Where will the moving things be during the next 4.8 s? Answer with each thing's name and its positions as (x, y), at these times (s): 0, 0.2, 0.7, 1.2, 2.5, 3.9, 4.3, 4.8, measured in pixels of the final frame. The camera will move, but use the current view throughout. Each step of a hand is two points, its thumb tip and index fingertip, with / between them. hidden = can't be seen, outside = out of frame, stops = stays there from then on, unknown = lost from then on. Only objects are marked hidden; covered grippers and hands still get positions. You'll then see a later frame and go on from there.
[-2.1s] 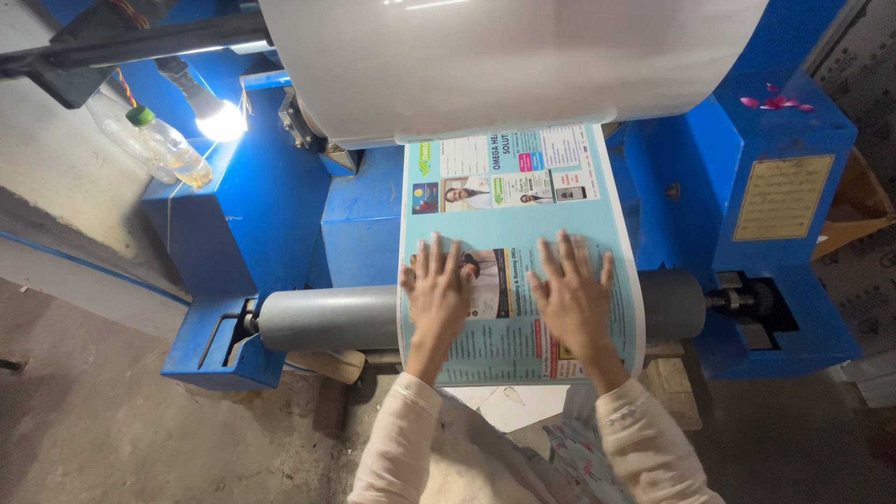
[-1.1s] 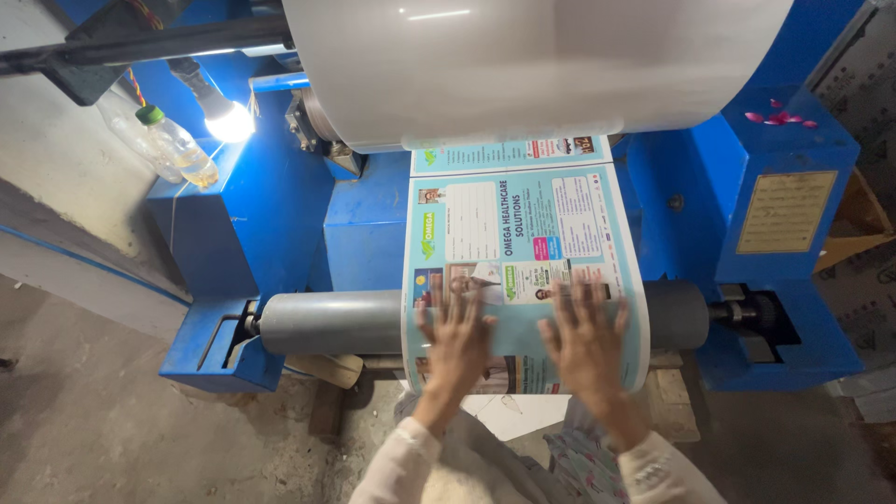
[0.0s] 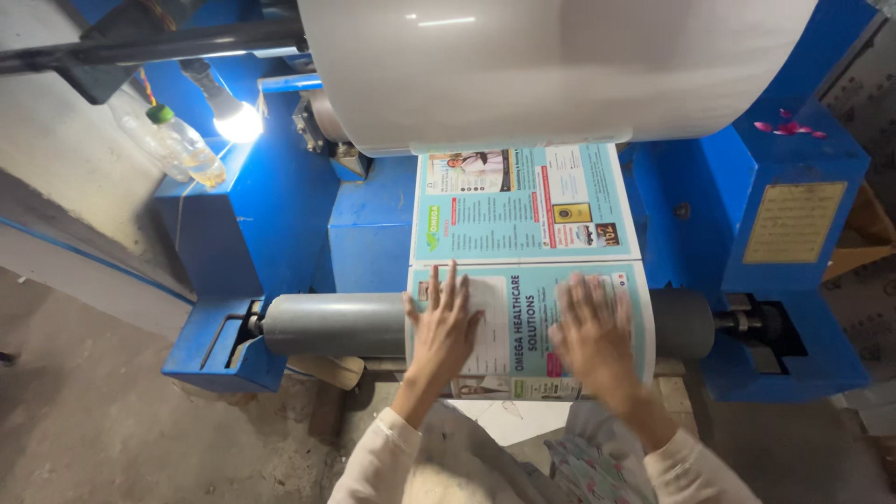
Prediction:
left hand: (479, 313)/(464, 277) (523, 306)/(508, 260) (548, 322)/(532, 267) (459, 315)/(416, 278) (497, 390)/(501, 376) (440, 312)/(406, 281) (577, 362)/(558, 305) (536, 265)/(513, 225)
right hand: (555, 324)/(562, 280) (518, 334)/(519, 297) (494, 302)/(505, 253) (554, 369)/(555, 313) (454, 303)/(471, 258) (466, 349)/(463, 291) (568, 267)/(588, 225) (538, 387)/(543, 325)

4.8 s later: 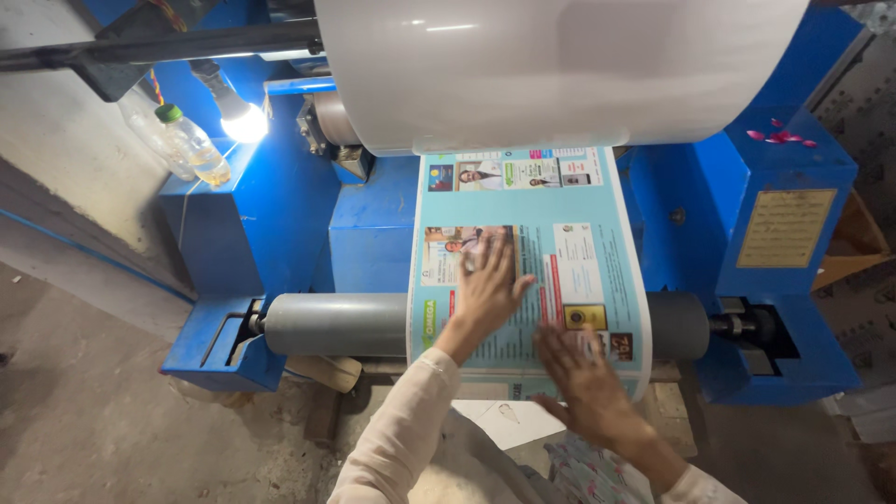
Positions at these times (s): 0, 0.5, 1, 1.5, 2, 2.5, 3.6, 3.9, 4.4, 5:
left hand: (532, 275)/(509, 235) (461, 324)/(426, 287) (580, 335)/(565, 282) (444, 270)/(421, 243) (440, 331)/(412, 300) (448, 383)/(406, 352) (502, 280)/(484, 249) (431, 292)/(391, 265) (511, 321)/(508, 286) (455, 270)/(429, 242)
right hand: (534, 396)/(538, 334) (481, 300)/(493, 251) (601, 335)/(632, 282) (474, 353)/(480, 294) (574, 291)/(615, 258) (580, 345)/(622, 312) (525, 279)/(538, 244) (587, 298)/(617, 263) (514, 324)/(514, 283) (589, 274)/(609, 240)

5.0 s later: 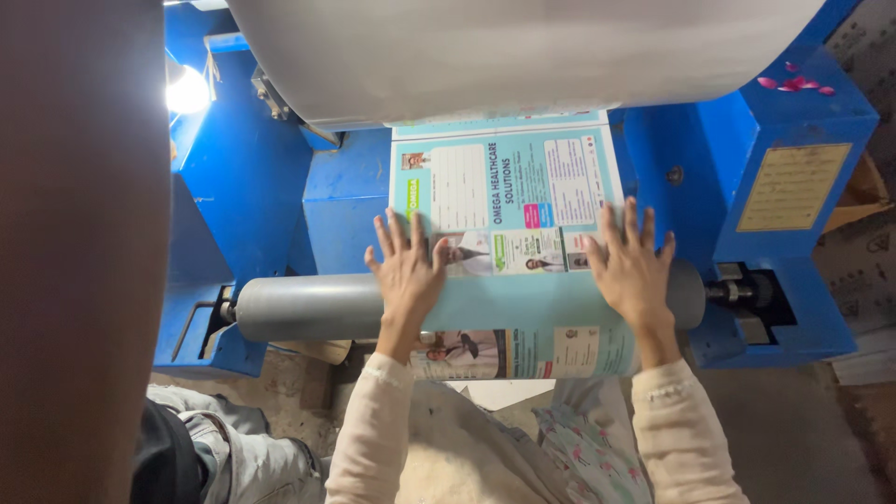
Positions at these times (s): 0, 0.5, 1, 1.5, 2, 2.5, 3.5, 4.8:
left hand: (443, 240)/(413, 211) (463, 304)/(433, 270) (429, 244)/(408, 218) (502, 285)/(484, 248) (435, 289)/(397, 256) (485, 243)/(435, 211) (443, 247)/(407, 224) (531, 348)/(503, 294)
right hand: (585, 238)/(605, 200) (551, 312)/(578, 269) (577, 246)/(596, 208) (506, 294)/(508, 250) (576, 289)/(607, 249) (516, 245)/(548, 200) (559, 242)/(603, 204) (514, 346)/(516, 301)

